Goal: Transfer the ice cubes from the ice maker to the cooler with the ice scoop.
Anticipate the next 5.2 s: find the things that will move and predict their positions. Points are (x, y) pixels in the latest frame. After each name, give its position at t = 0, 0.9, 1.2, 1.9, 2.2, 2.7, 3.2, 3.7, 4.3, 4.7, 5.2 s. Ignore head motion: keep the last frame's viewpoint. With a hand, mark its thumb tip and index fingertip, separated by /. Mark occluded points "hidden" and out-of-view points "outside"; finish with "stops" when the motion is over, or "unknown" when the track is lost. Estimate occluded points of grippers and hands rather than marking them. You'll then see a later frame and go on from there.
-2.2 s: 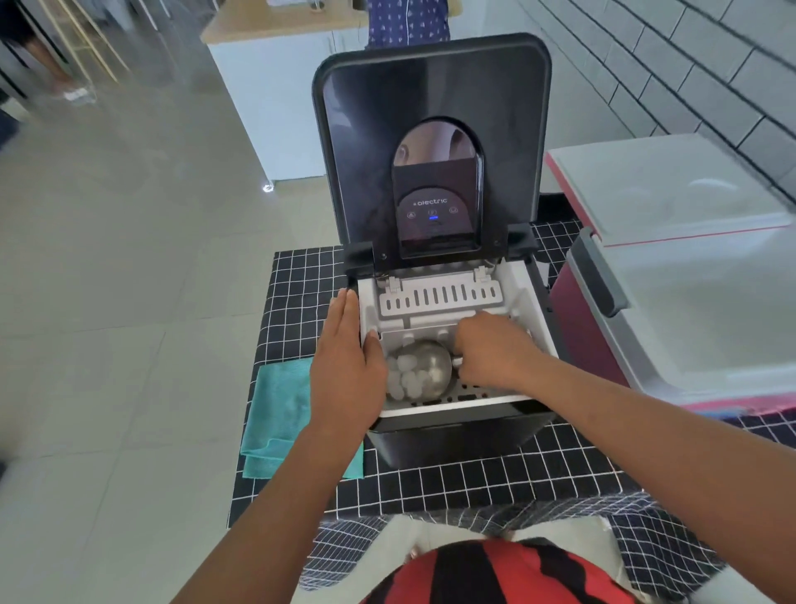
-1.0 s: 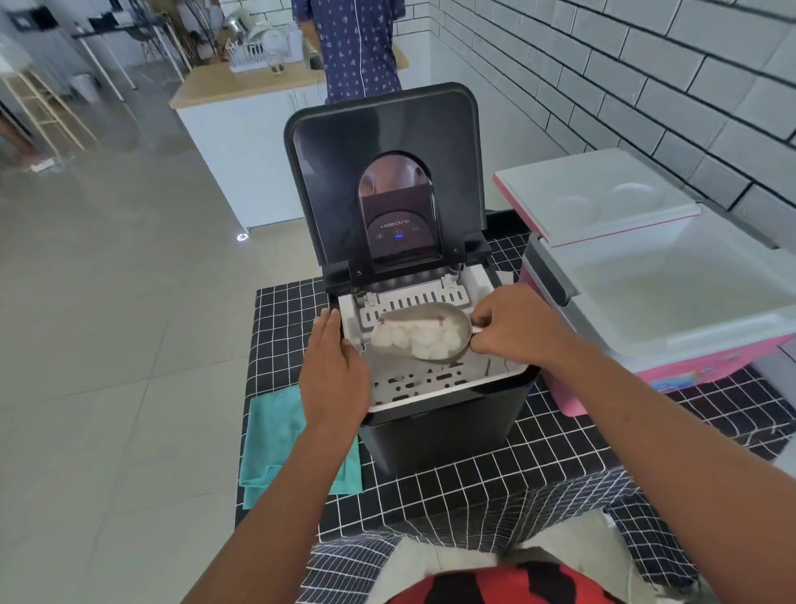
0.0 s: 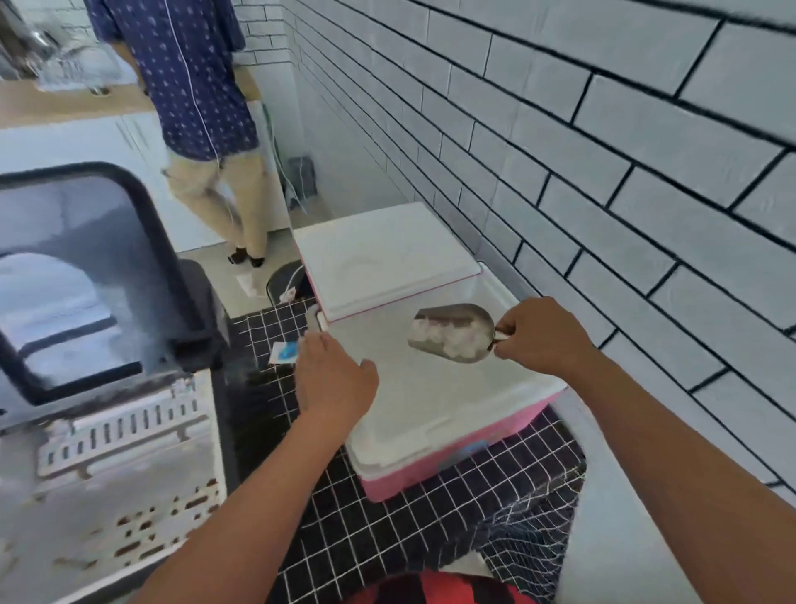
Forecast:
metal ice scoop: (456, 333) (452, 341) (373, 317) (80, 494) (69, 518) (52, 554) (135, 504) (140, 543) (141, 535) (99, 545) (141, 528)
left hand: (361, 357)/(319, 330) (342, 364)/(316, 333) (226, 352)/(191, 308) outside outside outside outside outside outside outside outside
right hand: (498, 351)/(509, 347) (493, 335)/(502, 334) (418, 309)/(428, 311) (133, 422)/(97, 451) (140, 470)/(146, 488) (102, 510)/(84, 512) (177, 456)/(154, 463) (139, 500)/(133, 508) (152, 506)/(171, 490) (117, 518)/(161, 513) (162, 503)/(179, 492)

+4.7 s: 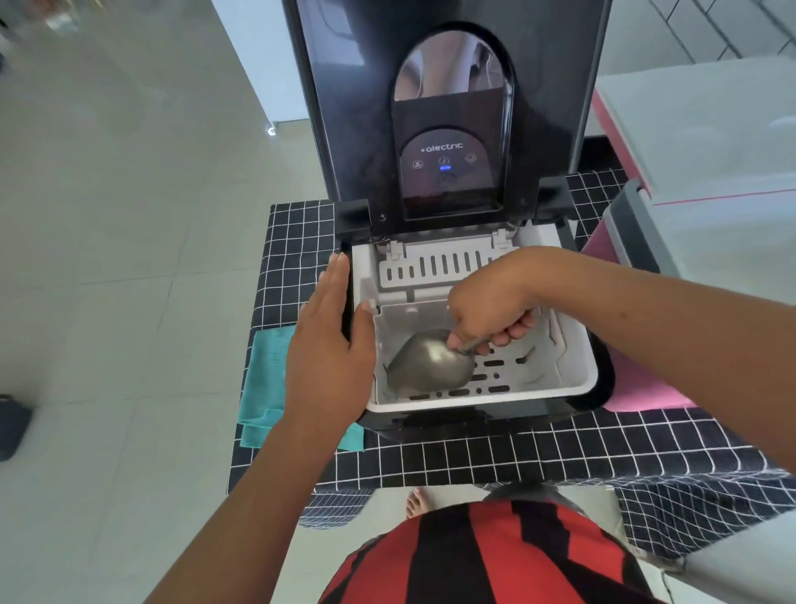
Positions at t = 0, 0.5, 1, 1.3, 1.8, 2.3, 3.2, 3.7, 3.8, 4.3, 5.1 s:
metal ice scoop: (433, 362) (520, 364) (497, 345) (494, 348) (489, 343) (492, 366) (438, 357) (435, 350) (433, 350) (430, 348) (439, 314)
scoopful of ice cubes: hidden hidden hidden hidden hidden hidden (419, 338) (417, 355) (416, 356) (411, 352) (423, 322)
right hand: (448, 345)/(487, 354) (534, 348)/(578, 344) (518, 338)/(541, 337) (521, 332)/(542, 333) (511, 325)/(536, 324) (510, 345)/(550, 347) (464, 349)/(503, 366) (468, 350)/(477, 342) (469, 348)/(483, 346) (475, 345)/(473, 335) (490, 319)/(493, 314)

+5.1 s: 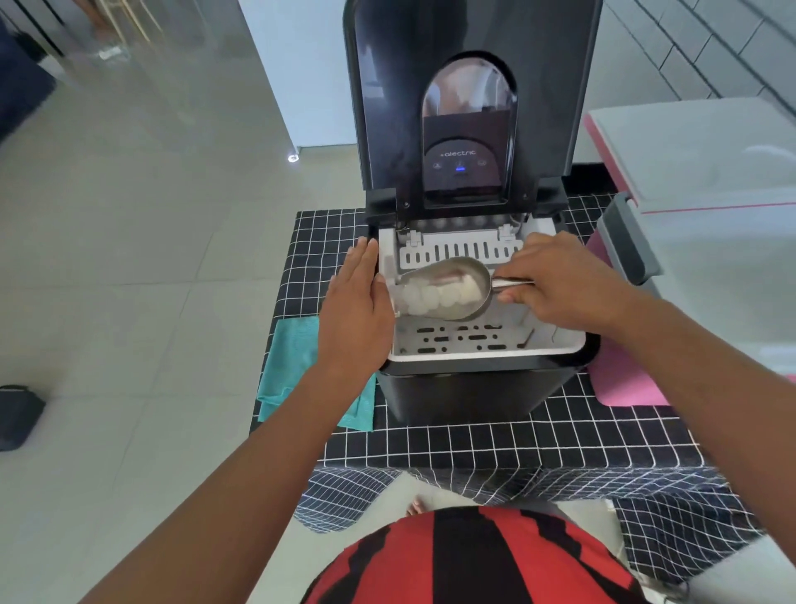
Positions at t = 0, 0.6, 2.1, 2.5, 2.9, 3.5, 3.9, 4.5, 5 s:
metal ice scoop: (450, 289) (448, 275) outside outside (673, 229) (500, 304) (457, 321) (445, 313) (456, 275)
scoopful of ice cubes: (437, 295) (431, 277) hidden hidden hidden hidden hidden hidden hidden
left hand: (376, 274)/(371, 239) (375, 274)/(371, 239) (659, 282)/(639, 221) (684, 252)/(658, 219) (471, 253)/(463, 226) (385, 291)/(369, 240) (388, 289)/(370, 236) (389, 287)/(371, 239) (377, 279)/(368, 242)
right hand: (495, 293)/(497, 291) (494, 280)/(490, 276) outside outside (724, 244)/(728, 251) (538, 283)/(541, 283) (491, 315)/(496, 315) (478, 313)/(479, 309) (498, 290)/(491, 284)

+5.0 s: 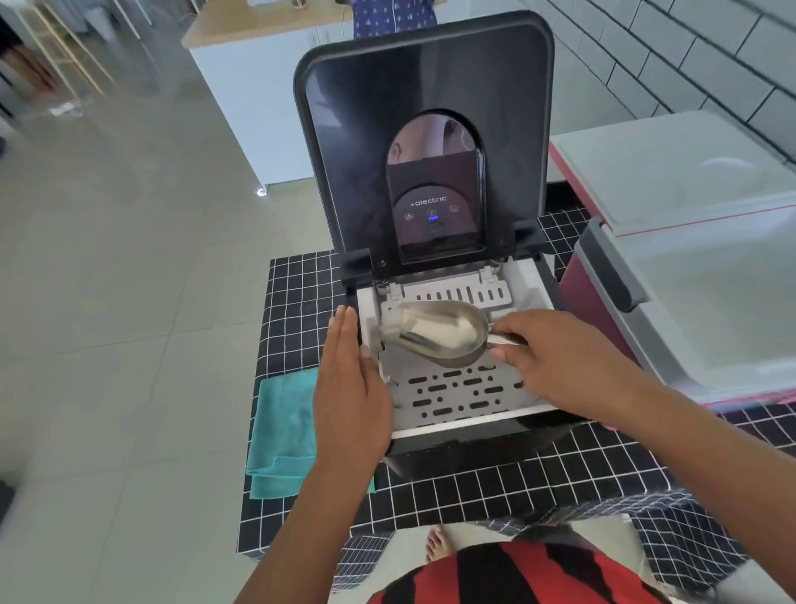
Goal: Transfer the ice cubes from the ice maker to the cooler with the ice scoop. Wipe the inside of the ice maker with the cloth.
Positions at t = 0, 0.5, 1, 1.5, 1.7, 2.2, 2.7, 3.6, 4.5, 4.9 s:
metal ice scoop: (444, 333) (547, 302) outside outside (744, 316) (669, 357) (666, 358) (672, 356) hidden hidden
left hand: (361, 347)/(347, 307) (410, 326)/(392, 275) (681, 256)/(676, 214) (649, 305)/(617, 249) (649, 302)/(618, 249) (649, 299)/(619, 248) (647, 300)/(619, 247) (647, 299)/(615, 248) (393, 327)/(405, 299) (208, 449)/(218, 423)
right hand: (489, 344)/(481, 335) (598, 324)/(597, 325) outside outside (795, 319)/(779, 305) (732, 361)/(699, 350) (726, 352)/(723, 355) (702, 330)/(688, 324) (551, 282)/(531, 267) (310, 373)/(276, 331)

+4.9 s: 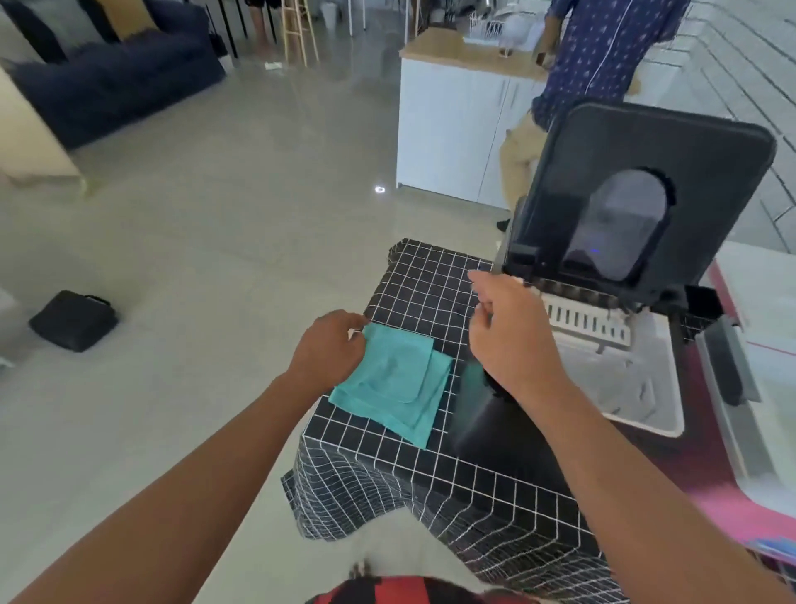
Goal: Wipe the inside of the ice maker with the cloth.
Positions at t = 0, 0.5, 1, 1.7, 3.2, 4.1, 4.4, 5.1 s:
teal cloth: (393, 380) (389, 376) (391, 379) (470, 312) (494, 320) (499, 339) (507, 391) (558, 428)
left hand: (358, 334)/(366, 322) (354, 360)/(348, 351) (364, 363)/(360, 363) (455, 278)/(455, 276) (508, 310)/(522, 286) (507, 334)/(514, 298) (529, 397)/(520, 346) (627, 465)/(636, 419)
right hand: (482, 307)/(470, 269) (412, 353)/(427, 332) (417, 353)/(417, 352) (512, 324)/(514, 332) (571, 400)/(563, 401) (625, 431)/(614, 406) (646, 441)/(629, 404) (694, 444)/(677, 397)

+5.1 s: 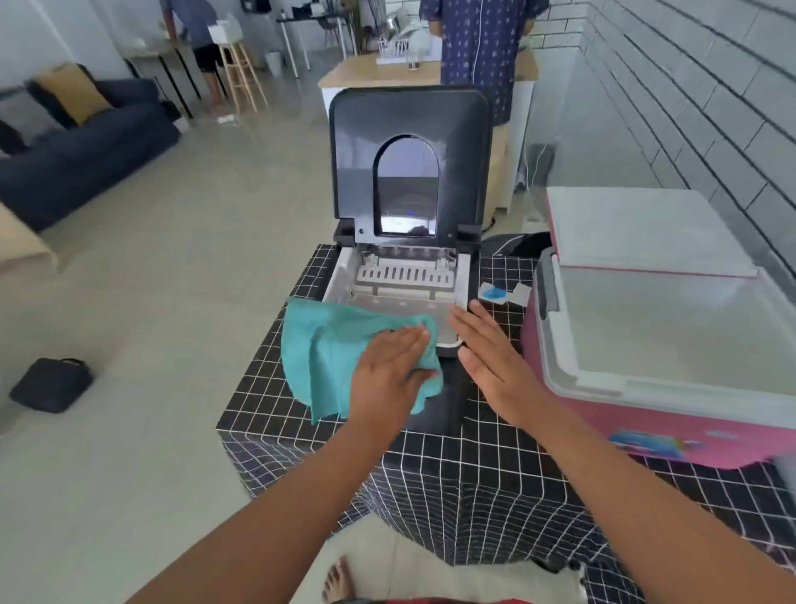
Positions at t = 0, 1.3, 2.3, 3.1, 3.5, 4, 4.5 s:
teal cloth: (351, 356) (457, 362) (463, 330) (469, 310) (467, 344) (466, 351) (463, 350)
left hand: (429, 381)/(424, 339) (439, 370)/(435, 345) (412, 356)/(416, 331) stops
right hand: (461, 347)/(451, 313) (469, 340)/(470, 314) (475, 302)/(455, 288) (471, 273)/(457, 252) (470, 296)/(458, 274) (470, 307)/(459, 280) (468, 306)/(460, 278)

